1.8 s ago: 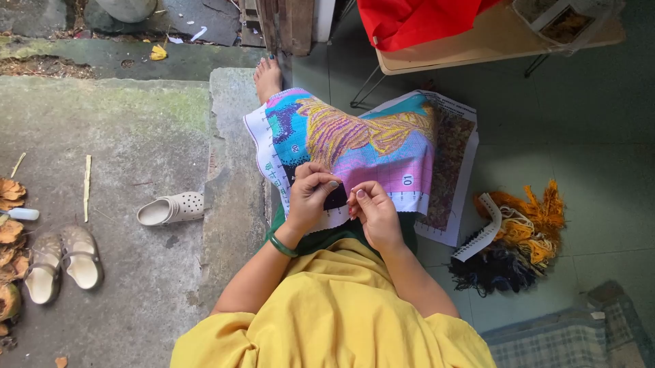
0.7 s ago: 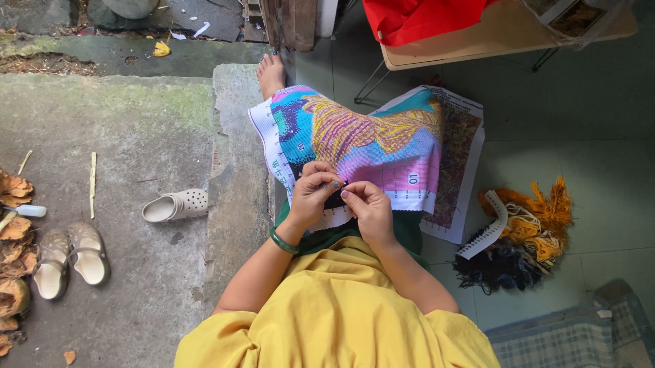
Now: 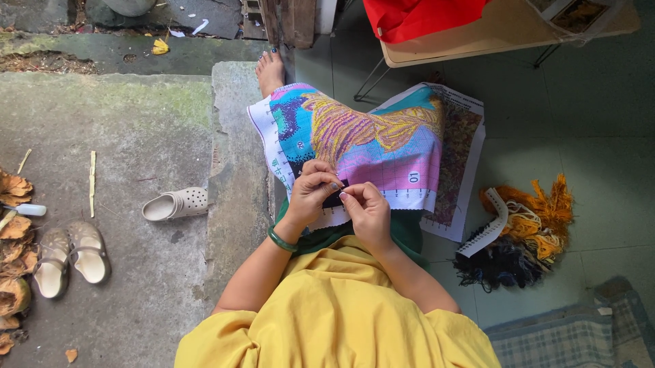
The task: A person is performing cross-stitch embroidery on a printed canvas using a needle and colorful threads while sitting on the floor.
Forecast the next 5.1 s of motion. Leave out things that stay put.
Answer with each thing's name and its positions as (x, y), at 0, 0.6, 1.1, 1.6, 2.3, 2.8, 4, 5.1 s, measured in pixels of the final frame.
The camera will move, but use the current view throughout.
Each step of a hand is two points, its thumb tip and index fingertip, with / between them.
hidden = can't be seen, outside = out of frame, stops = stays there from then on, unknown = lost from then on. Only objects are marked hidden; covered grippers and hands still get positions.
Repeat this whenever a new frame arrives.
embroidery needle with thread: (341, 190) (341, 192) (342, 191) (343, 192) (343, 192) (345, 192) (343, 194) (356, 194)
right hand: (343, 195)/(342, 195) (342, 198)/(341, 198) (344, 196)/(344, 196) (343, 196)/(343, 196) (343, 195)/(344, 195) (344, 196)/(345, 196) (343, 199)/(341, 199) (361, 197)/(361, 198)

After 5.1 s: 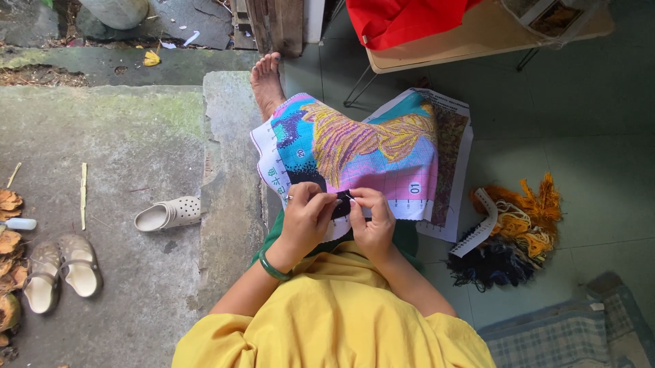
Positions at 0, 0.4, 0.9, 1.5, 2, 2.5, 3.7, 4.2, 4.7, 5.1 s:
embroidery needle with thread: (348, 197) (346, 211) (351, 204) (353, 200) (356, 205) (351, 208) (353, 205) stops
left hand: (332, 200)/(336, 196) (343, 207)/(346, 207) (347, 208)/(349, 206) (318, 199)/(314, 179) (347, 195)/(337, 181) (351, 196)/(339, 182) (352, 197)/(342, 180) (351, 195)/(339, 182) stops
right hand: (353, 200)/(353, 201) (348, 215)/(349, 213) (357, 201)/(354, 202) (352, 202)/(357, 197) (357, 209)/(360, 200) (353, 214)/(354, 210) (354, 210)/(355, 204) (354, 207)/(353, 203) stops

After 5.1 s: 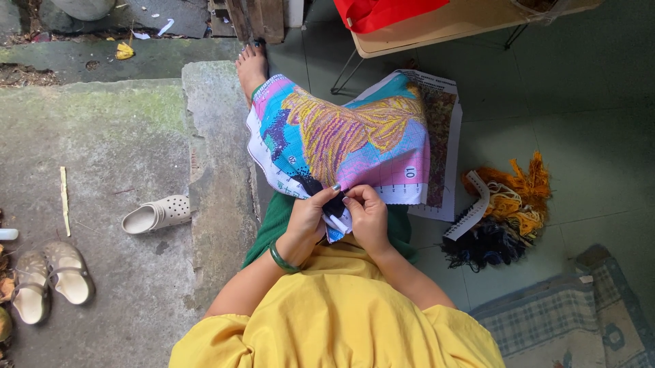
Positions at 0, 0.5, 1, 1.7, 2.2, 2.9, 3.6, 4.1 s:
embroidery needle with thread: (344, 194) (335, 177) (349, 180) (347, 183) (354, 177) (353, 171) (352, 193) (346, 198)
left hand: (337, 193)/(326, 180) (334, 185)/(324, 167) (337, 187)/(329, 169) (335, 186)/(327, 171) (344, 191)/(335, 171) (343, 187)/(332, 169) (341, 190)/(327, 173) (342, 190)/(328, 173)
right hand: (345, 198)/(345, 198) (343, 189)/(335, 176) (356, 177)/(350, 186) (352, 183)/(350, 184) (361, 176)/(362, 176) (357, 172)/(359, 170) (356, 200)/(354, 194) (347, 205)/(347, 201)

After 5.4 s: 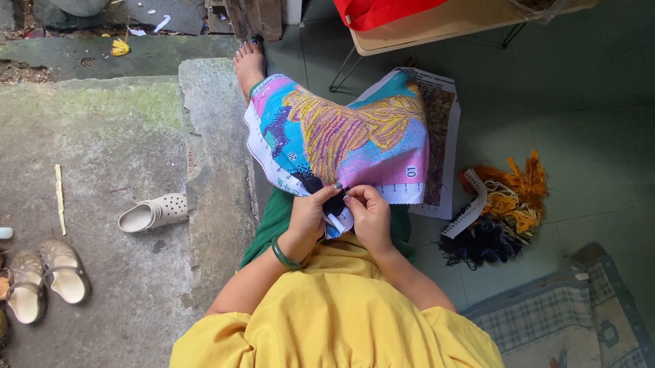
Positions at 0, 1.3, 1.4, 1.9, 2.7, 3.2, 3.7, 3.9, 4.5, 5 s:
embroidery needle with thread: (344, 192) (347, 176) (346, 177) (347, 180) (358, 168) (351, 180) (342, 180) stops
left hand: (342, 189)/(327, 174) (334, 186)/(329, 169) (334, 186)/(328, 170) (334, 182)/(327, 168) (334, 181)/(329, 169) (337, 187)/(329, 168) (337, 182)/(327, 160) stops
right hand: (346, 198)/(344, 196) (350, 172)/(346, 178) (347, 176)/(344, 179) (352, 179)/(348, 181) (359, 167)/(361, 168) (358, 182)/(350, 180) (356, 180)/(342, 181) stops

